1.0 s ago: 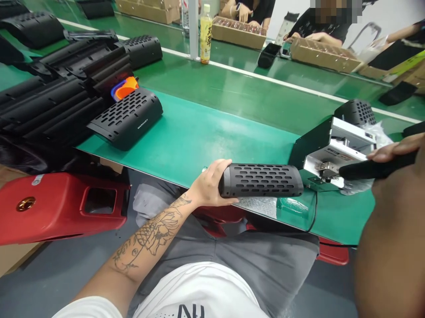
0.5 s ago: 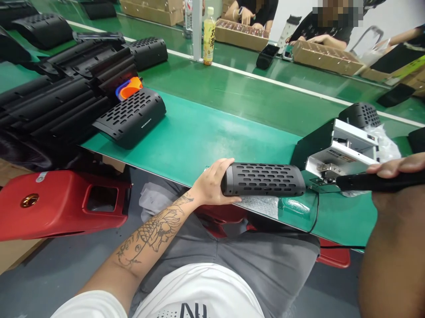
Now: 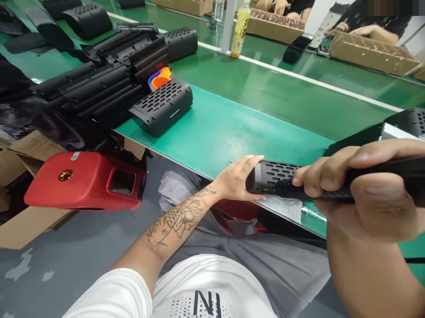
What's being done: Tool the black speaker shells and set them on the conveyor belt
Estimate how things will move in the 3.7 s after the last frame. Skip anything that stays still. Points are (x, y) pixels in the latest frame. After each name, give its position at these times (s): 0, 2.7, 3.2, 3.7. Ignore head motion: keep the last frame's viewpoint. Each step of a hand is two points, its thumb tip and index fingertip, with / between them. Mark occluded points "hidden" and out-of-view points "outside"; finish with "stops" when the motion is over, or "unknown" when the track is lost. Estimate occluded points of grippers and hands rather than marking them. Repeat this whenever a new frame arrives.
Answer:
black electric screwdriver: (379, 181) hidden outside outside
black perforated speaker shell: (286, 179) (327, 80) stops
black perforated speaker shell: (162, 107) (170, 102) (282, 180) (281, 187)
left hand: (267, 202)/(265, 157) (180, 116)/(169, 87) (265, 195)/(298, 166) (271, 201)/(303, 177)

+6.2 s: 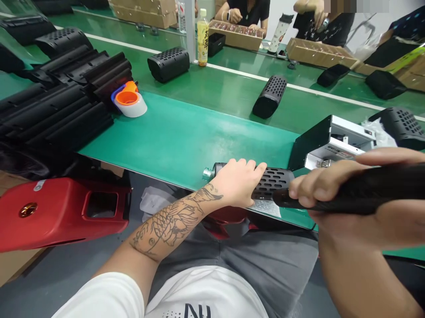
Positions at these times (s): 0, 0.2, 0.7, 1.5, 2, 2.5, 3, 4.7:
black electric screwdriver: (369, 190) (343, 178) (328, 178) hidden hidden (319, 180) (270, 170) (403, 204)
left hand: (253, 199)/(263, 165) (252, 197)/(263, 167) (251, 197)/(262, 170) (254, 196)/(266, 167) (239, 171)/(245, 153) (236, 200)/(239, 164) (236, 200)/(241, 165) (259, 196)/(268, 162)
right hand: outside/(357, 160) (335, 184)/(315, 167) (306, 190)/(296, 167) unknown

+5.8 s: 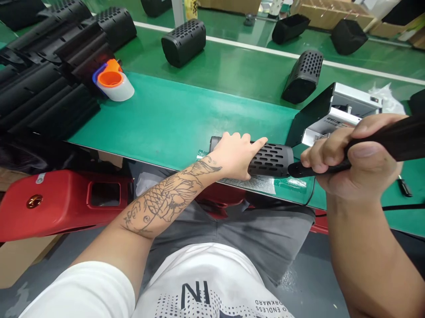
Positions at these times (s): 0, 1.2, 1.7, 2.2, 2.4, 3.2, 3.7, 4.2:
black electric screwdriver: (369, 148) (422, 120) (403, 128) (347, 149) (327, 144) (346, 139) (391, 131) (312, 147)
left hand: (247, 175)/(264, 139) (256, 141)/(247, 136) (256, 144)/(251, 140) (258, 144)/(254, 141) (259, 145)/(254, 148) (259, 145)/(252, 148) (258, 145)/(251, 147) (259, 148)/(250, 147)
right hand: (352, 151)/(358, 139) outside (406, 110)/(409, 111) (392, 144)/(370, 121) (307, 138)/(315, 134) (342, 130)/(336, 123) (397, 106)/(409, 111) unknown

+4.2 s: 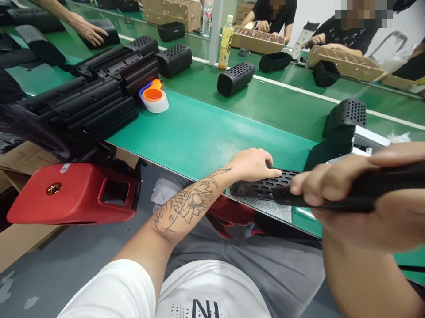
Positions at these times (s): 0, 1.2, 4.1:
black electric screwdriver: (362, 190) (290, 169) outside
black perforated speaker shell: (269, 186) (258, 188) (311, 109)
black perforated speaker shell: (236, 79) (236, 79) (286, 194)
left hand: (281, 174)/(271, 171) (270, 175)/(269, 177) (238, 200)/(255, 167)
right hand: (417, 206)/(383, 164) (266, 170)/(282, 161) outside

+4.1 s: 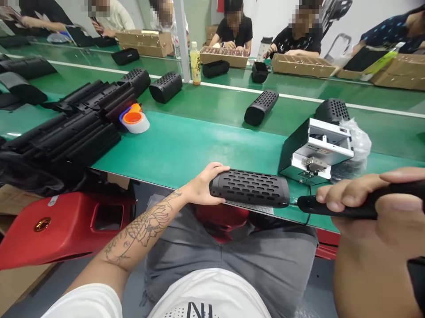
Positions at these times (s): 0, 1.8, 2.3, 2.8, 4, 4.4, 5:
black electric screwdriver: (369, 202) hidden (298, 180) (289, 181) (295, 180) hidden hidden
black perforated speaker shell: (250, 188) (237, 175) (226, 179) (219, 178) (224, 177) (237, 172) (222, 181)
left hand: (223, 202)/(232, 168) (228, 205)/(228, 170) (229, 205)/(228, 170) (230, 205)/(229, 170) (229, 204)/(228, 170) (234, 204)/(233, 169) (236, 205)/(234, 169)

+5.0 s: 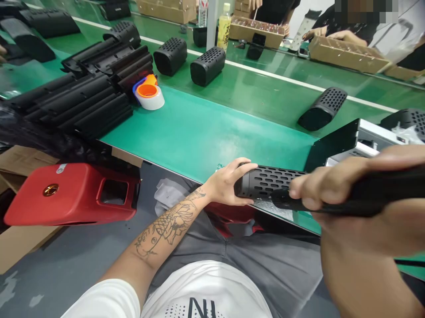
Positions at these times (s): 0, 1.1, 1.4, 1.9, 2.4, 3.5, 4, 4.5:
black electric screwdriver: hidden hidden hidden hidden (402, 198) hidden hidden (383, 193)
black perforated speaker shell: (274, 185) (268, 184) (284, 195) (272, 178) (273, 180) (273, 180) (278, 180) (278, 182)
left hand: (253, 205)/(259, 166) (263, 222)/(248, 187) (297, 270)/(310, 271) (272, 199)/(283, 162) (273, 198)/(283, 162) (275, 198)/(282, 162) (292, 189)/(283, 163) (284, 177)/(272, 166)

